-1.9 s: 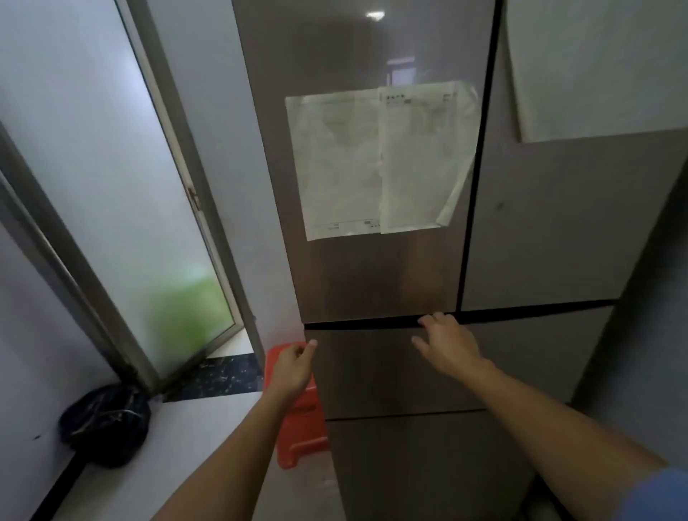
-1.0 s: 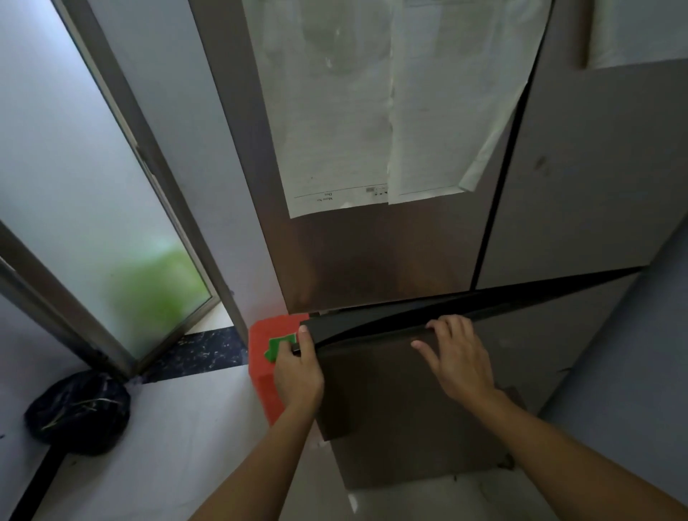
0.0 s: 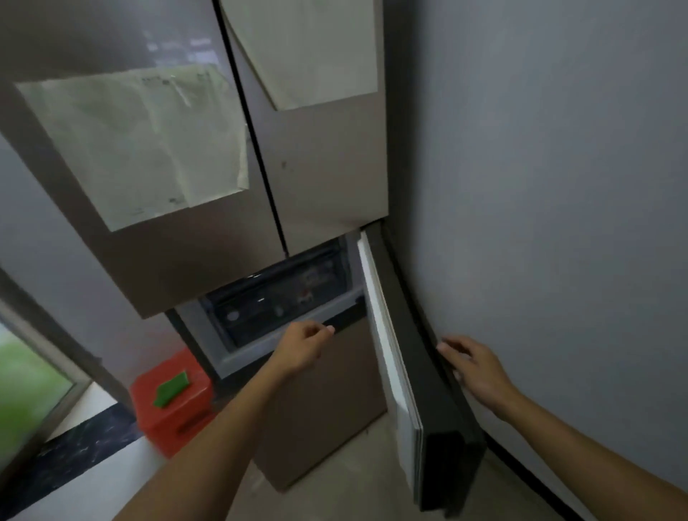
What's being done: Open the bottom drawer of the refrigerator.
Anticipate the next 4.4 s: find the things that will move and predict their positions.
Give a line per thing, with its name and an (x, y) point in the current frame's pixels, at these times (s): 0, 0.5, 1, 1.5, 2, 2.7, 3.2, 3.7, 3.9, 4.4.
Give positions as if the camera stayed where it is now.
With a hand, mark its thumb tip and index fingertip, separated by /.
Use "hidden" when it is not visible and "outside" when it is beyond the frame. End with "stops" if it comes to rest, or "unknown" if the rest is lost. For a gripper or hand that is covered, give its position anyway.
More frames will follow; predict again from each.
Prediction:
brown refrigerator compartment door: (414, 371) (461, 339) (497, 306) (500, 298) (472, 300) stops
clear plastic refrigerator drawer: (282, 295) (282, 295) (282, 295) (282, 295) (282, 295) (294, 303) (299, 304) (299, 310) (304, 314) (310, 324)
left hand: (332, 328)/(333, 341) (493, 330)/(482, 292) (528, 284)/(528, 256) (516, 279)/(520, 254) (347, 320)/(346, 322) (237, 303)/(255, 307) (242, 304)/(257, 302) (244, 325)/(269, 328) (249, 340)/(276, 343) (254, 361)/(290, 352)
right hand: (437, 346)/(437, 342) (590, 376)/(590, 360) (666, 297)/(663, 285) (657, 275)/(654, 267) (428, 279)/(424, 266) (340, 257)/(326, 270) (344, 248)/(327, 261) (366, 265)/(347, 277) (376, 275)/(356, 287) (392, 289)/(374, 303)

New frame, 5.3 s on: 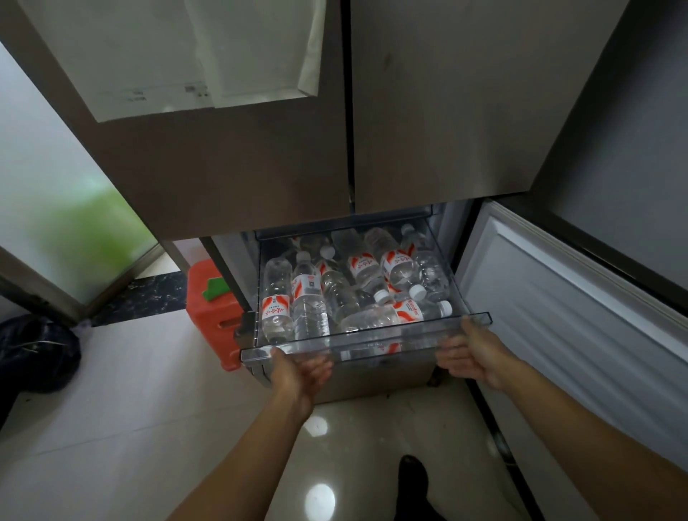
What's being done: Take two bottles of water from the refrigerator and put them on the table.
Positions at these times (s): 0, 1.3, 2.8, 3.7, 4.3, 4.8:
clear plastic refrigerator drawer: (358, 306) (350, 335) stops
water bottle with red label: (396, 315) (408, 287) (162, 486) hidden hidden hidden
left hand: (276, 348)/(312, 354) (376, 315)/(382, 256) (165, 443)/(178, 434) unknown
right hand: (459, 318)/(439, 351) (436, 284)/(427, 295) (337, 280)/(357, 269) unknown

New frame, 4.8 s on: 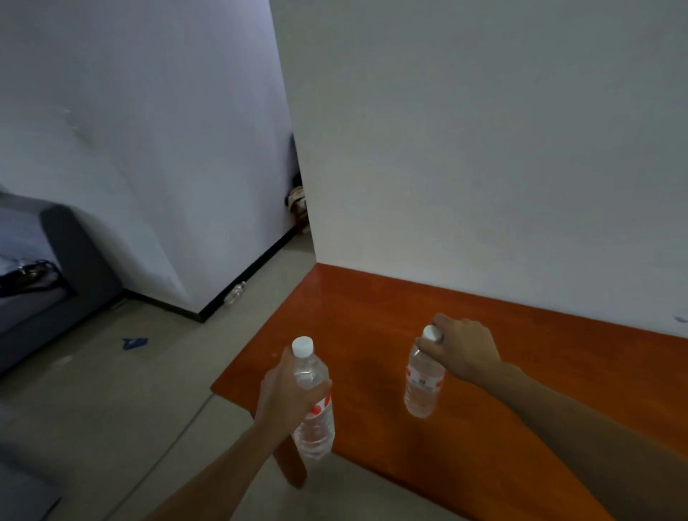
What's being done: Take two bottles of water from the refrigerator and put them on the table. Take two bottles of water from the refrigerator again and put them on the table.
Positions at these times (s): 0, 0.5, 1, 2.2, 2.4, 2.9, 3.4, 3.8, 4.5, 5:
water bottle with red label: (311, 400) (322, 297) (362, 270) stops
water bottle with red label: (425, 374) (391, 303) (394, 273) stops
left hand: (331, 377)/(305, 351) (332, 276)/(322, 260) (368, 253)/(361, 243) (397, 306)/(403, 297) (469, 392)/(484, 379) unknown
right hand: (416, 334)/(433, 330) (381, 262)/(396, 264) (387, 241)/(395, 240) (457, 337)/(480, 338) (560, 499)/(597, 515) unknown

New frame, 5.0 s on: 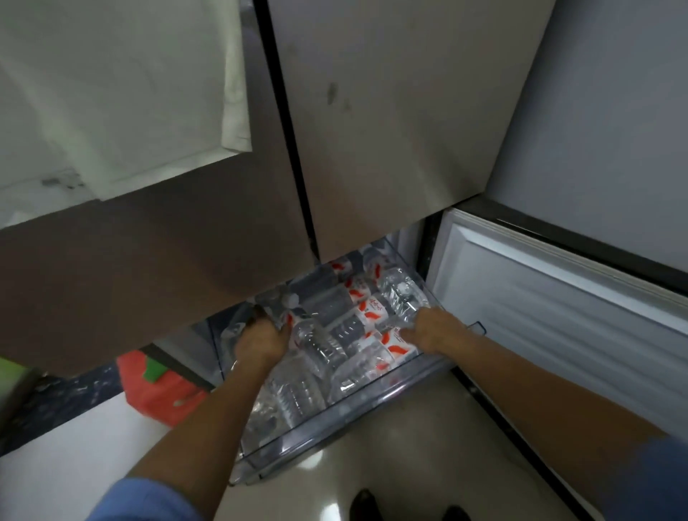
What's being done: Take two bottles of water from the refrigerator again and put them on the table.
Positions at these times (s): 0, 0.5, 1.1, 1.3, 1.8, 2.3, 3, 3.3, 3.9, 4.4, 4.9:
water bottle with red label: (292, 381) (294, 377) (284, 392) (285, 416) outside hidden hidden hidden hidden hidden hidden
water bottle with red label: (371, 363) (370, 364) (364, 355) (387, 347) outside hidden hidden hidden hidden hidden hidden
left hand: (289, 315)/(270, 327) (290, 311)/(283, 320) (281, 336)/(260, 337) (261, 362)/(240, 379) unknown
right hand: (399, 327)/(415, 339) (395, 321)/(406, 321) (376, 301)/(391, 305) (387, 293)/(404, 294) outside unknown

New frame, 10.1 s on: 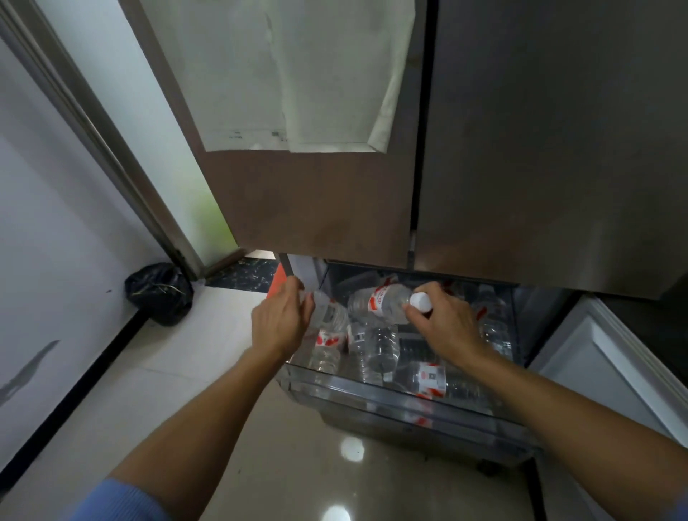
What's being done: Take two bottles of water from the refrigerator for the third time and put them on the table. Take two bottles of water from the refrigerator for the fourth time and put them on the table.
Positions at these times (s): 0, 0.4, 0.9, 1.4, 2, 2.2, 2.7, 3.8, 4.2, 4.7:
water bottle with red label: (326, 335) (170, 353) outside hidden hidden hidden hidden hidden hidden hidden
water bottle with red label: (385, 304) (324, 333) outside outside outside hidden hidden hidden hidden hidden
left hand: (311, 288)/(300, 294) (162, 281)/(156, 289) outside unknown
right hand: (406, 304)/(417, 295) (280, 285)/(307, 276) outside outside unknown

